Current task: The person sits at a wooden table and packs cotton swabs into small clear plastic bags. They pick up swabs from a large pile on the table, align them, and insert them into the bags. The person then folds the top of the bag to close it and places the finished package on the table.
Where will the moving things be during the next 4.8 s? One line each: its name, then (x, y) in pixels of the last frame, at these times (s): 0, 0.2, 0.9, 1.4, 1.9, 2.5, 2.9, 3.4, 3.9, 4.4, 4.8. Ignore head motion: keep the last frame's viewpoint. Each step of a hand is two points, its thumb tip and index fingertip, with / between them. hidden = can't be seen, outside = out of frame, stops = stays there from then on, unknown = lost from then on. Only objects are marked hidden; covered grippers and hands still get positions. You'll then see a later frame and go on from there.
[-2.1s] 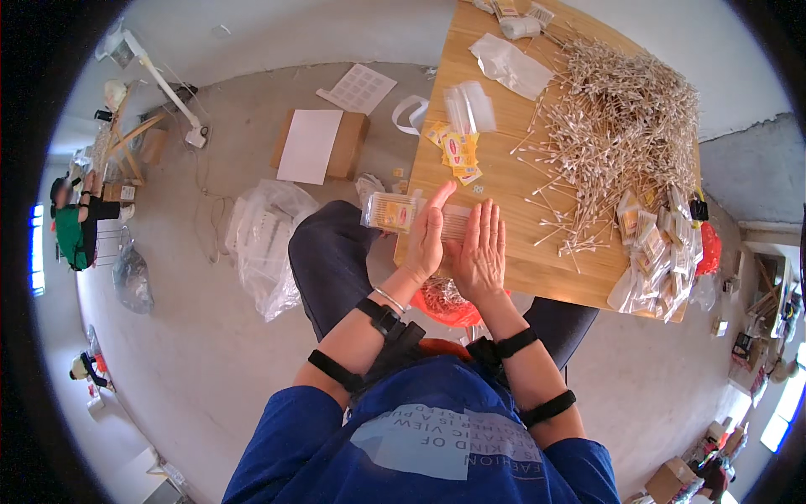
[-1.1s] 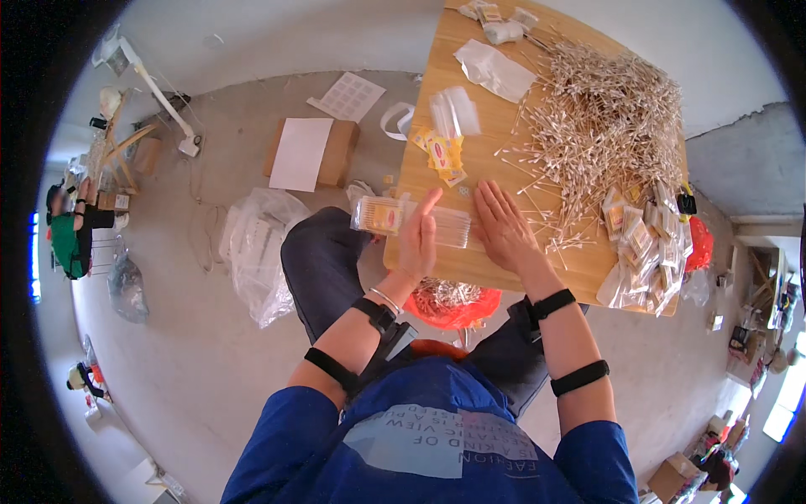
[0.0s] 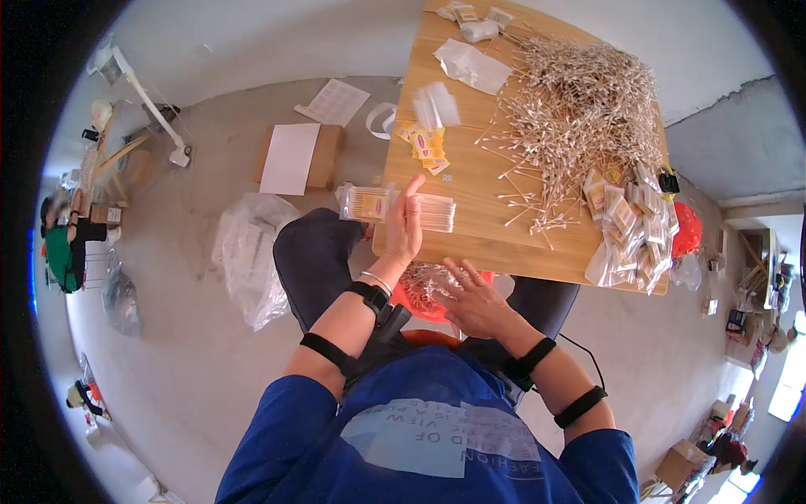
left hand: (415, 196)/(420, 177) (414, 196)/(419, 177) (417, 199)/(420, 181) (413, 201)/(415, 179) (416, 200)/(419, 178) (419, 201)/(422, 178) (413, 199)/(420, 180) (414, 199)/(422, 179) (408, 196)/(418, 179) (431, 255)/(425, 226) (435, 255)/(428, 225)
right hand: (446, 308)/(438, 283) (469, 276)/(462, 259) (488, 206)/(490, 200) (488, 205)/(489, 187) (458, 202)/(455, 180) (453, 197)/(453, 177) (437, 237)/(459, 194) (421, 238)/(446, 197) (417, 237)/(445, 194) (428, 242)/(445, 191) (432, 243)/(446, 192)

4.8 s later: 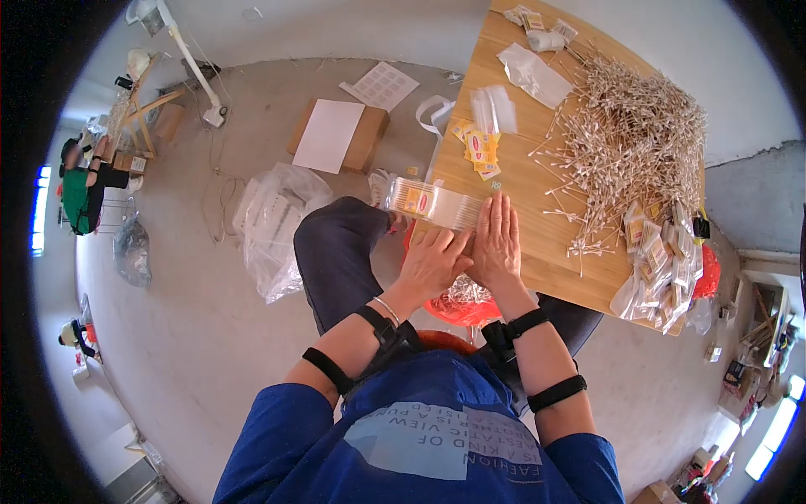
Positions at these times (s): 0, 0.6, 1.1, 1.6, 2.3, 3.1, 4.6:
left hand: (471, 261)/(469, 229) (476, 259)/(470, 223) (478, 255)/(469, 220) (478, 251)/(471, 216) (480, 242)/(472, 207) (461, 233)/(470, 198) (451, 211)/(460, 190)
right hand: (468, 247)/(491, 199) (466, 249)/(490, 199) (467, 241)/(490, 199) (468, 239)/(490, 199) (465, 234)/(488, 199) (459, 239)/(486, 198) (449, 244)/(479, 210)

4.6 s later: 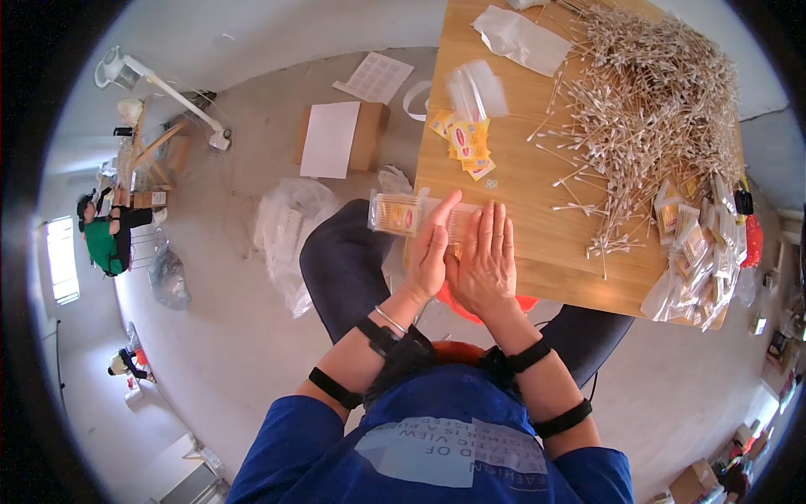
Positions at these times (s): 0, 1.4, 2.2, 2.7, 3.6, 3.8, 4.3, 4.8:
bunch of cotton swabs: (462, 223) (457, 225) (434, 220) (433, 218) (412, 212) (408, 211) stops
left hand: (438, 226)/(452, 194) (439, 225)/(453, 197) (390, 197)/(386, 179) (380, 195)/(376, 176) (397, 194)/(395, 173) (388, 205)/(386, 196) (407, 202)/(410, 202) (422, 202)/(424, 202)

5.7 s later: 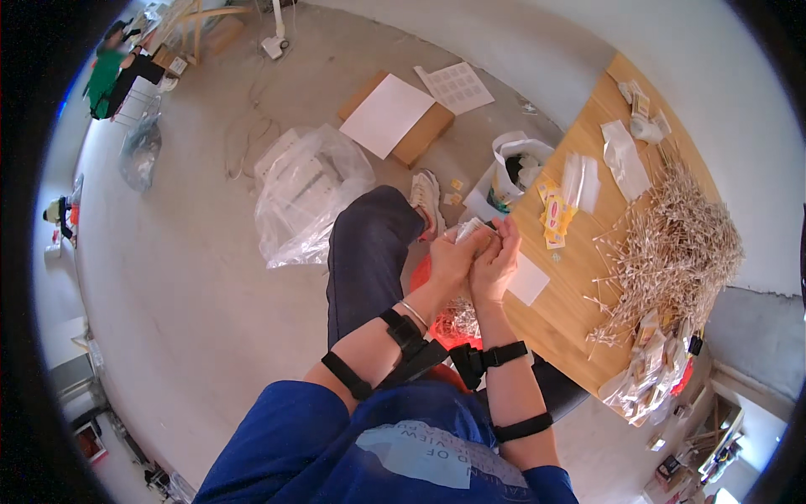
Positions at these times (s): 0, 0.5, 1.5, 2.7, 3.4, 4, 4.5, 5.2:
left hand: (485, 231)/(485, 229) (490, 236)/(490, 232) (488, 231)/(486, 233) (492, 237)/(488, 235) (490, 229)/(484, 232) (480, 243)/(475, 242) (493, 225)/(477, 229) (478, 215)/(466, 218)
right hand: (497, 237)/(508, 216) (500, 237)/(506, 220) (499, 235)/(505, 218) (498, 239)/(509, 218) (502, 235)/(509, 221) (500, 237)/(508, 222) (499, 244)/(517, 220) (493, 249)/(534, 235)

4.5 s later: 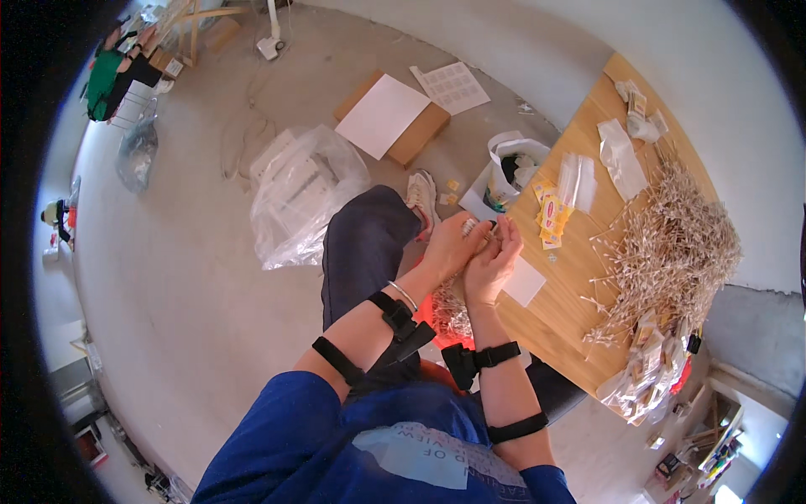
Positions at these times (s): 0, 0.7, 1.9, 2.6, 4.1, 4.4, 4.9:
clear plastic bag with yellow label: (476, 231) (472, 238) (467, 242) (548, 319) (557, 367) (556, 367) (553, 360)
bunch of cotton swabs: (474, 228) (468, 234) (462, 237) (545, 316) (555, 364) (554, 364) (549, 358)
left hand: (488, 226)/(472, 230) (473, 216)/(460, 219) (466, 216)/(455, 221) (557, 303)/(544, 302) (555, 394)/(563, 379) (556, 389)/(560, 376) (554, 377)/(552, 372)
right hand: (494, 245)/(512, 220) (488, 250)/(529, 236) (526, 232)/(506, 207) (608, 330)/(564, 311) (582, 393)/(592, 379) (569, 385)/(579, 381) (566, 377)/(574, 380)

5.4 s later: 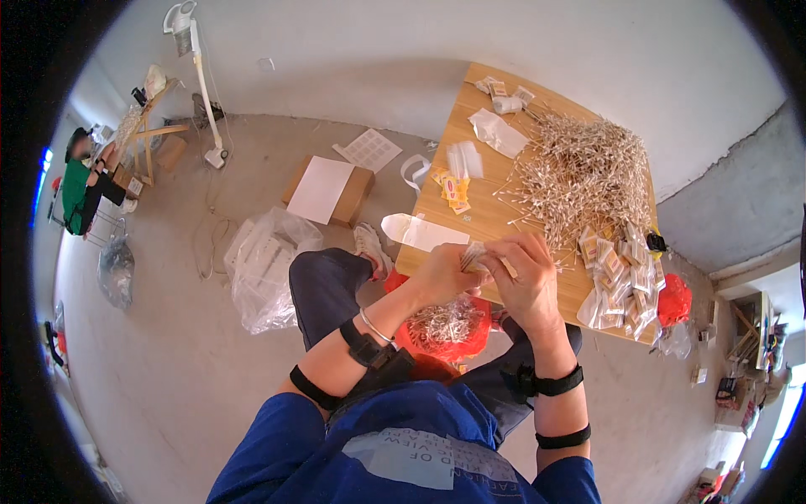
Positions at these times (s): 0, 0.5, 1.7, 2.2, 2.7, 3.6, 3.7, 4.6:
left hand: (486, 276)/(487, 275) (476, 263)/(474, 252) (481, 279)/(483, 264) (489, 282)/(487, 265) (484, 268)/(487, 250) (478, 269)/(475, 271) stops
right hand: (488, 260)/(493, 253) (483, 259)/(487, 255) (504, 260)/(508, 250) (500, 263)/(499, 239) (489, 261)/(489, 253) (483, 270)/(485, 266) stops

